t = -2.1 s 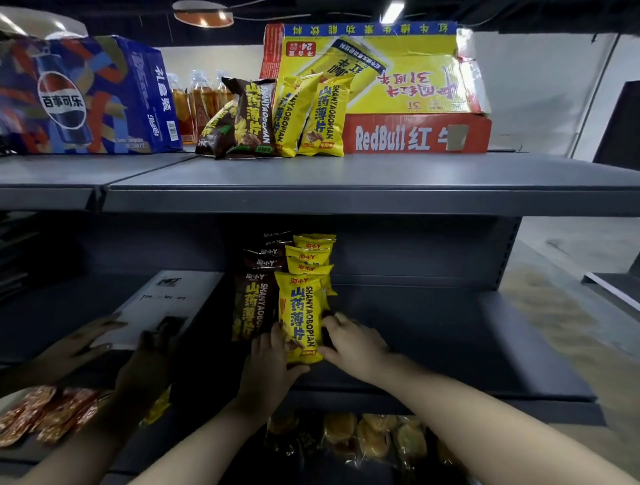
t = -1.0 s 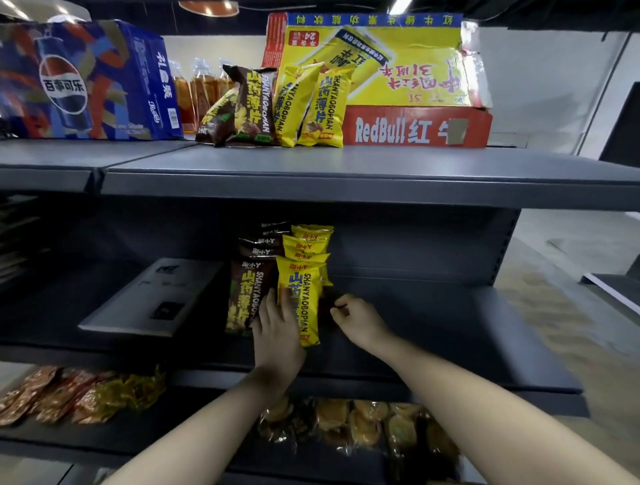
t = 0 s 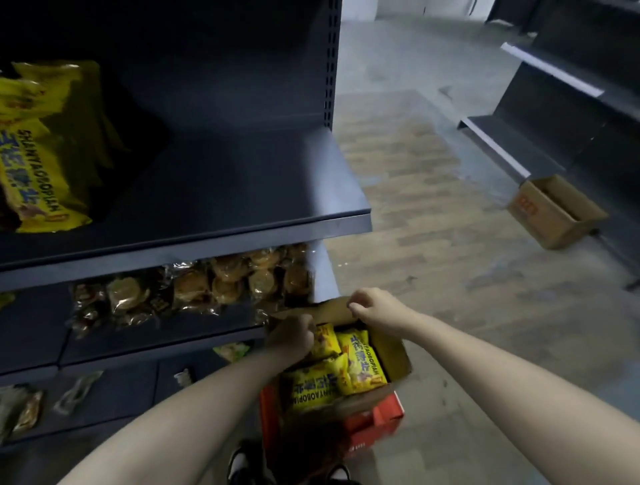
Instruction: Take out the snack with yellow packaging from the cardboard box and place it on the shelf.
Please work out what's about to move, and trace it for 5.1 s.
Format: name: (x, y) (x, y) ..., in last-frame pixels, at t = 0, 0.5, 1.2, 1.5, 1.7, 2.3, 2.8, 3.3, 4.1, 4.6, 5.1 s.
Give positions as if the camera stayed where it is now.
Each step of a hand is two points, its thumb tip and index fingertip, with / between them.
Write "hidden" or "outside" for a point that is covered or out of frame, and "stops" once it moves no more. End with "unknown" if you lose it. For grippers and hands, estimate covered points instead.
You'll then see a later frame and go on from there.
yellow snack bag: (324, 341) (324, 341) (319, 341) (337, 338) (350, 348) (338, 352) (344, 348) (363, 323) (292, 269) (194, 184) (134, 110)
yellow snack bag: (318, 384) (318, 384) (328, 385) (333, 377) (332, 367) (323, 370) (321, 345) (334, 341) (262, 289) (148, 210) outside
left hand: (306, 330)/(312, 328) (317, 383)/(310, 370) (317, 400)/(320, 364) (320, 359)/(327, 353) (314, 358)/(324, 346) (323, 388)/(321, 334) (324, 355)/(315, 326) (342, 305)/(336, 301) (240, 217)/(254, 202) (146, 138)/(125, 97) outside
right hand: (351, 305)/(351, 307) (342, 335)/(346, 337) (332, 333)/(337, 331) (355, 335)/(361, 334) (367, 357)/(371, 360) (328, 356)/(336, 330) (340, 342)/(349, 332) (357, 307)/(342, 318) (272, 239)/(273, 205) (156, 142)/(167, 113) (108, 79)/(156, 61)

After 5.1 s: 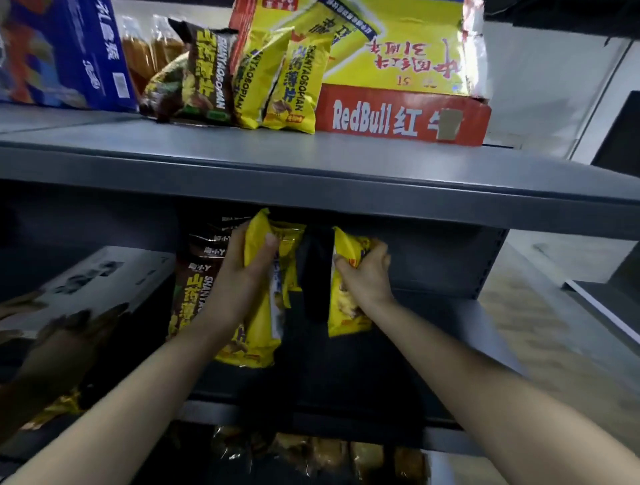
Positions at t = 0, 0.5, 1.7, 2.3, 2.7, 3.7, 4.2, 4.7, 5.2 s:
yellow snack bag: (349, 283) (330, 270) (316, 265) (321, 241) stops
yellow snack bag: (264, 285) (244, 262) (233, 284) (341, 315) (331, 283) (316, 267) (315, 276) stops
left hand: (274, 234)/(269, 215) (249, 205)/(240, 189) (235, 233)/(236, 216) (349, 267)/(322, 261) (348, 279)/(312, 248) (329, 298)/(292, 272) (277, 339)/(292, 298) (278, 332)/(270, 285) (314, 366)/(321, 347)
right hand: (334, 255)/(367, 243) (317, 242)/(352, 235) (308, 281)/(311, 238) (346, 299)/(339, 303) (330, 306)/(327, 304) (315, 286)/(339, 239) (312, 311)/(321, 251) (307, 308)/(312, 253) (326, 328)/(330, 298)

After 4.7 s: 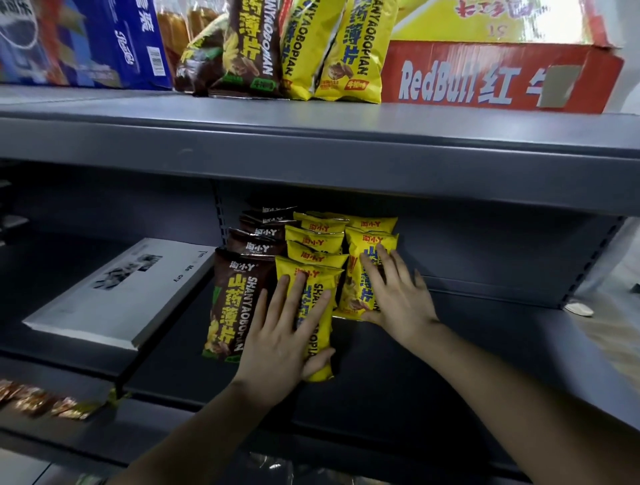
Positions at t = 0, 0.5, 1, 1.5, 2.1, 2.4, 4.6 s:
left hand: (331, 344)/(321, 288) (383, 395)/(389, 370) outside outside outside outside outside
right hand: (359, 313)/(366, 250) (391, 343)/(392, 306) outside outside outside outside outside

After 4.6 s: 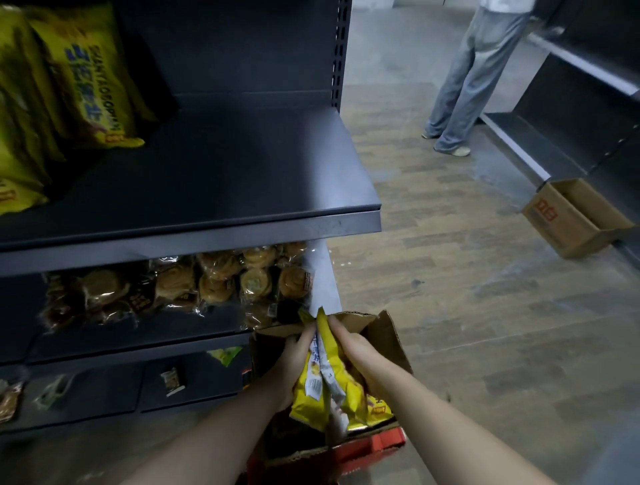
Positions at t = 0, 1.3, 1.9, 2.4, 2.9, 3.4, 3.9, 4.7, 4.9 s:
yellow snack bag: (340, 368) (277, 252) (190, 187) (120, 128) (105, 109) (97, 112) (91, 115) (77, 57) (77, 57)
yellow snack bag: (312, 382) hidden hidden outside outside outside outside outside (32, 105)
right hand: (324, 313)/(320, 341) (244, 170)/(248, 192) (95, 164)/(151, 115) (29, 86)/(78, 51) (37, 74)/(91, 22) (37, 78)/(85, 45) (59, 144)/(21, 44) (15, 49)/(35, 57) (43, 112)/(28, 92)

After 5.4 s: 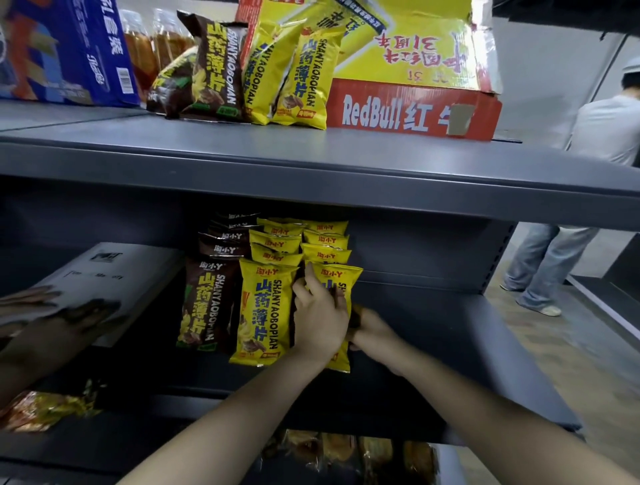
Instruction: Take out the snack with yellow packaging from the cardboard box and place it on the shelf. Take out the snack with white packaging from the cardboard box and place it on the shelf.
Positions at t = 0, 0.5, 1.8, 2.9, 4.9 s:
yellow snack bag: (333, 315) (324, 312) (315, 301) stops
left hand: (340, 289)/(307, 260) (295, 344)/(286, 293) (289, 333)/(291, 299) outside unknown
right hand: (332, 327)/(328, 317) (330, 313)/(353, 279) (313, 352)/(308, 301) outside outside

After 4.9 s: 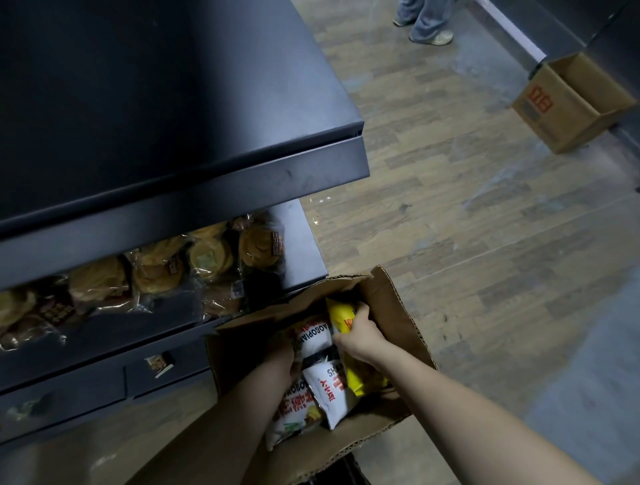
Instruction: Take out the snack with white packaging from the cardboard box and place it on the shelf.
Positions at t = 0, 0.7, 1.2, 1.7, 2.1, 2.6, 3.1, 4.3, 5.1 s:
yellow snack bag: (355, 348) (368, 358) (374, 379) (365, 441) outside hidden outside outside hidden
white snack bag: hidden (331, 363) (327, 381) (283, 462) hidden hidden hidden hidden hidden
right hand: (334, 337)/(361, 305) (348, 305)/(338, 329) (362, 297)/(330, 335) (290, 342)/(275, 351) (9, 402)/(66, 327) unknown

